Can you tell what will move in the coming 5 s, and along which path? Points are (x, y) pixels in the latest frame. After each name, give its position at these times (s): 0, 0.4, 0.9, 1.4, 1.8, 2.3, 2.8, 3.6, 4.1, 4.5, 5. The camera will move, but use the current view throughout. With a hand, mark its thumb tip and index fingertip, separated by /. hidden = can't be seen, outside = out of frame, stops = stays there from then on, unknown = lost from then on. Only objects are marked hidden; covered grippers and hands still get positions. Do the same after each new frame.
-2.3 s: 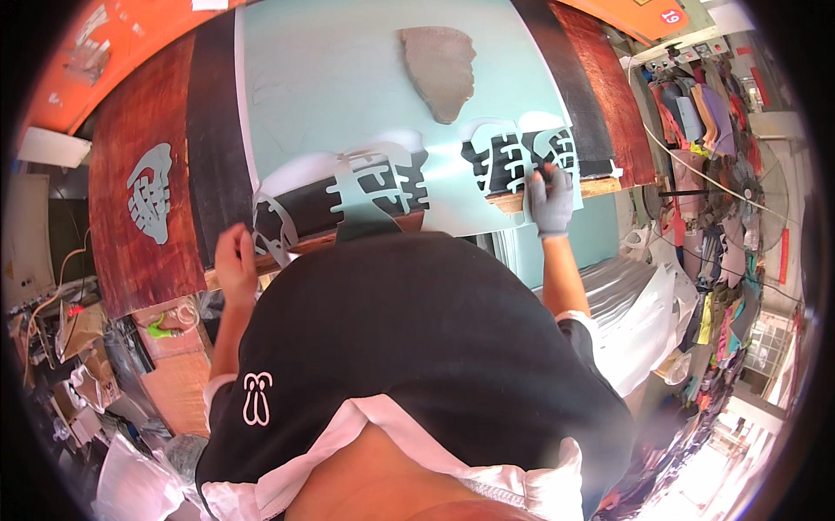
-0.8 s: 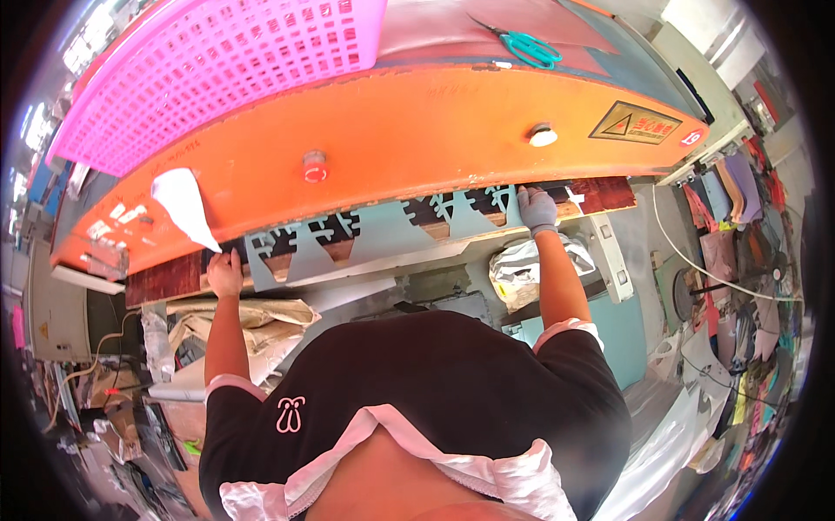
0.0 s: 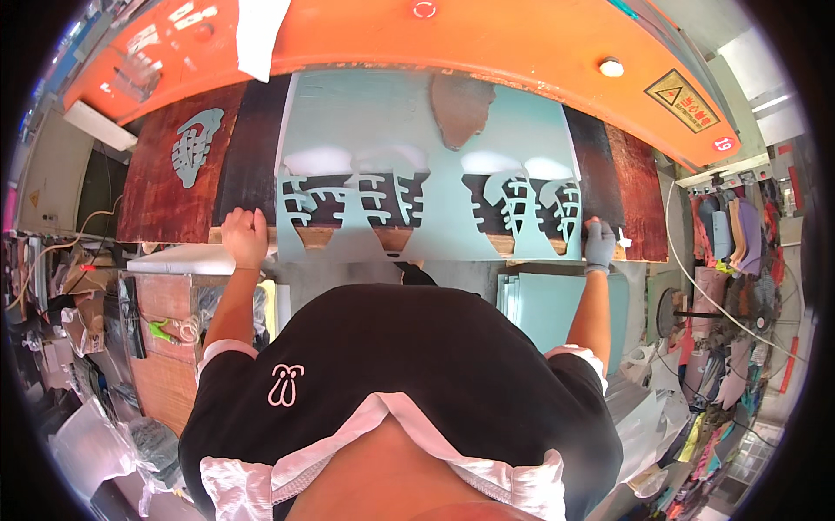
flat metal cutting die: (461, 107) (468, 134) (464, 164) (460, 165) (466, 169) (499, 171) (532, 186) (530, 196) (530, 200) (527, 207) (527, 207)
red wooden sliding board with black mat: (411, 163) (417, 199) (428, 229) (428, 229) (428, 229) (428, 229) (428, 229) (428, 229) (428, 229) (428, 229) (429, 237)
left hand: (258, 211)/(252, 226) (258, 267)/(254, 280) (415, 285)/(419, 254) (415, 283)/(420, 254) (415, 283)/(420, 255) (417, 283)/(421, 256) (417, 283)/(421, 256) (413, 281)/(418, 254) (411, 280)/(416, 253) (399, 300)/(402, 270) (274, 309)/(267, 307)
right hand: (593, 219)/(585, 225) (452, 163)/(483, 141) (471, 180)/(486, 172) (435, 201)/(476, 170) (437, 199)/(474, 165) (500, 182)/(508, 163) (509, 205)/(541, 181) (552, 207)/(566, 196) (562, 217)/(561, 206) (561, 221)/(562, 209) (586, 310)/(587, 308)

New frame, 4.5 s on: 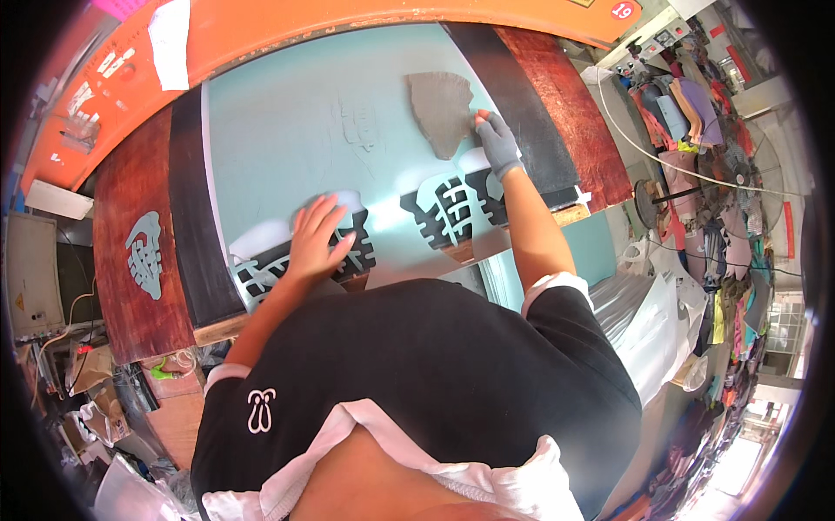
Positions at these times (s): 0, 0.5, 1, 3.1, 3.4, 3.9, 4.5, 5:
flat metal cutting die: (441, 111) (441, 111) (441, 111) (460, 195) (498, 197) (564, 223) (570, 234) (570, 234)
large teal sheet with cutouts: (355, 141) (355, 141) (355, 141) (355, 141) (355, 141) (355, 141) (367, 212) (369, 210)
red wooden sliding board with black mat: (359, 167) (362, 178) (368, 200) (372, 228) (361, 236) stops
left hand: (348, 238)/(341, 210) (247, 294)/(240, 295) (242, 290)/(241, 304) (303, 390)/(299, 408) (299, 387)/(294, 405) (274, 374)/(263, 368) (273, 335)/(273, 331) (287, 339)/(293, 319)
right hand: (478, 120)/(478, 112) (543, 197)/(543, 196) (538, 152)/(534, 148) (440, 212)/(473, 174) (494, 184)/(493, 167) (546, 219)/(569, 200) (498, 258)/(505, 232) (340, 320)/(322, 290)

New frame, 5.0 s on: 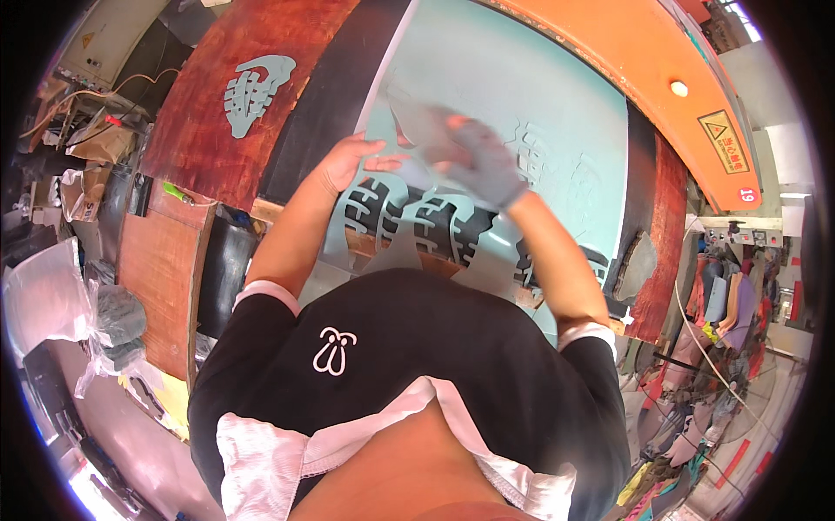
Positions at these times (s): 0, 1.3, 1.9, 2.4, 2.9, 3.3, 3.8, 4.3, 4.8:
large teal sheet with cutouts: (489, 137) (471, 141) (498, 141) (486, 127) (472, 122) (495, 126) (527, 158) (507, 146) (504, 132)
bunch of teal cut-out pieces: (424, 130) (527, 88) (439, 162) (448, 144) (540, 85) (642, 64) (537, 161) (574, 121) (549, 149)
left hand: (384, 141)/(398, 135) (412, 196)/(406, 173) (444, 190)/(453, 192) (446, 187)/(463, 181) (441, 185)/(452, 201) (439, 187)/(450, 204) (418, 189)/(397, 180) (475, 203)/(476, 211) (503, 216)/(515, 212)
right hand: (451, 160)/(458, 126) (516, 91)/(517, 90) (457, 171)/(451, 154) (461, 176)/(458, 163) (578, 56)/(580, 65) (654, 67)/(647, 68) (555, 176)/(548, 170) (563, 144)/(565, 135) (578, 143)/(570, 153)

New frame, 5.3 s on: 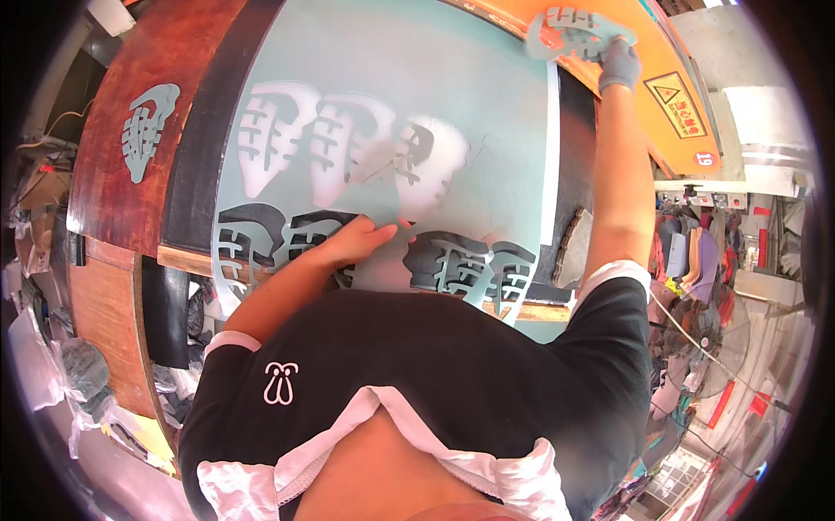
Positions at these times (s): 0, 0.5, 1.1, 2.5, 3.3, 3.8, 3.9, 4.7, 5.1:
bunch of teal cut-out pieces: (581, 35) (491, 156) (480, 172) (493, 172) (645, 100) (515, 147) (472, 144) (143, 40) (144, 126)
left hand: (393, 230)/(407, 227) (374, 219)/(365, 225) (430, 211)/(431, 223) (471, 253)/(478, 231) (450, 243)/(461, 209) (426, 168)/(420, 109) (377, 144)/(382, 74) (246, 219)/(237, 195) (235, 222)/(224, 199)
right hand: (616, 38)/(603, 39) (486, 198)/(488, 186) (478, 203)/(480, 193) (510, 181)/(498, 173) (670, 106)/(655, 101) (603, 118)/(575, 109) (564, 101)/(531, 94) (130, 59)/(144, 36) (180, 166)/(173, 140)

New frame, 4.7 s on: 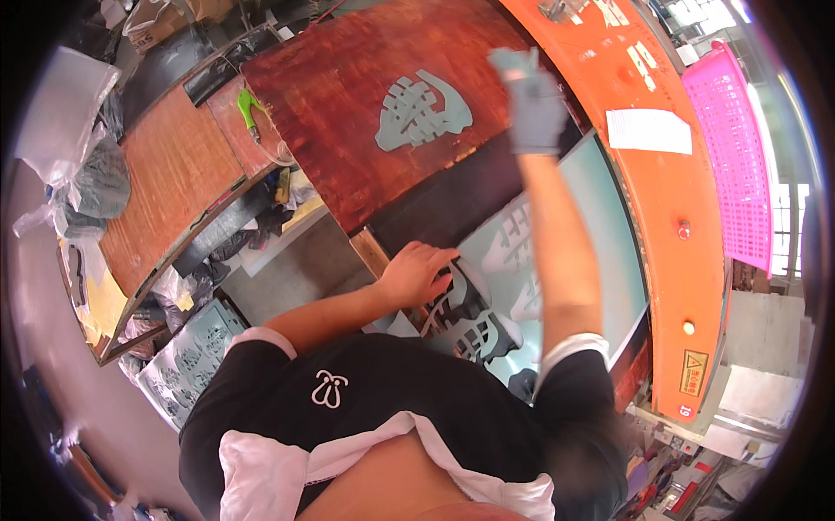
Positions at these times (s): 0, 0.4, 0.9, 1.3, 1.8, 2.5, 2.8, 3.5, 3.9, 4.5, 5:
flat metal cutting die: (581, 429) (581, 429) (581, 429) (581, 429) (581, 429) (581, 429) (581, 429) (577, 423) (585, 424) (553, 248) (546, 248)
large teal sheet with cutouts: (528, 267) (528, 267) (537, 281) (533, 298) (532, 291) (545, 309) (545, 294) (542, 305) stops
bunch of teal cut-out pieces: (515, 68) (424, 110) stops
left hand: (448, 278)/(454, 254) (442, 275)/(451, 253) (439, 248)/(440, 229) (429, 269)/(431, 272) (374, 281)/(366, 271) (481, 293)/(487, 272) (500, 266)/(517, 238) (463, 244)/(472, 226) (454, 246)/(464, 233) (458, 259)/(470, 244) (500, 222)/(514, 204)
right hand: (509, 75)/(523, 69) (435, 187)/(450, 161) (558, 399)/(563, 408) (556, 424)/(545, 428) (517, 444)/(505, 446) (559, 407)/(573, 405) (556, 368)/(573, 369) (571, 409)/(587, 419) (591, 413)/(594, 411) (535, 235)/(563, 233) (511, 290)/(546, 268)

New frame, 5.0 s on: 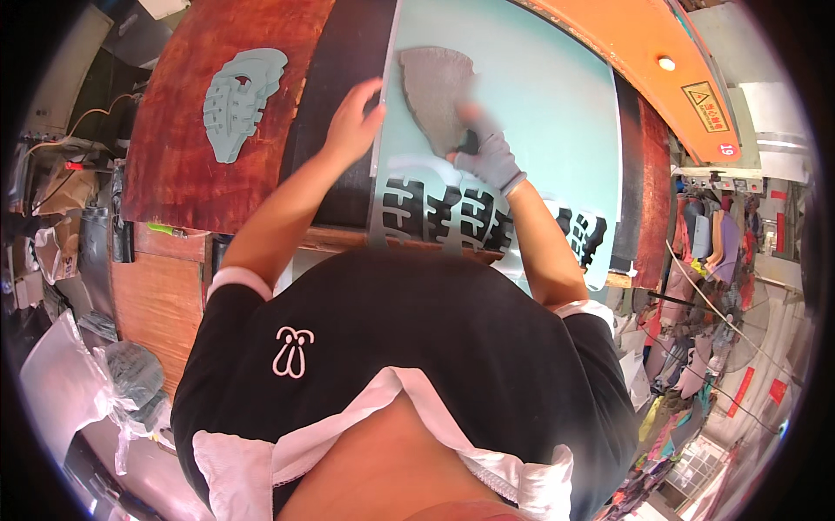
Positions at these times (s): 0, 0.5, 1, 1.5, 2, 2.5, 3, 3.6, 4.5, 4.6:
flat metal cutting die: (437, 94) (434, 93) (435, 91) (435, 91) (435, 91) (435, 91) (435, 91) (435, 91) (434, 263) (446, 264)
red wooden sliding board with black mat: (463, 137) (463, 137) (463, 137) (458, 140) (468, 157) (462, 180) (464, 176) (440, 263) (436, 339) (436, 339)
left hand: (384, 109)/(381, 85) (395, 48)/(401, 45) (345, 133)/(342, 115) (351, 202)/(335, 216) (329, 174)/(317, 189) (318, 173)/(310, 184) (320, 193)/(310, 204) (338, 346)/(334, 356) (365, 322)/(360, 307) (365, 323)/(360, 307)
right hand: (450, 153)/(466, 108) (441, 163)/(461, 117) (516, 203)/(537, 182) (547, 228)/(557, 226) (670, 192)/(662, 189) (601, 210)/(599, 210) (600, 224)/(596, 221) (580, 323)/(583, 318) (426, 327)/(432, 289) (435, 326)/(442, 288)

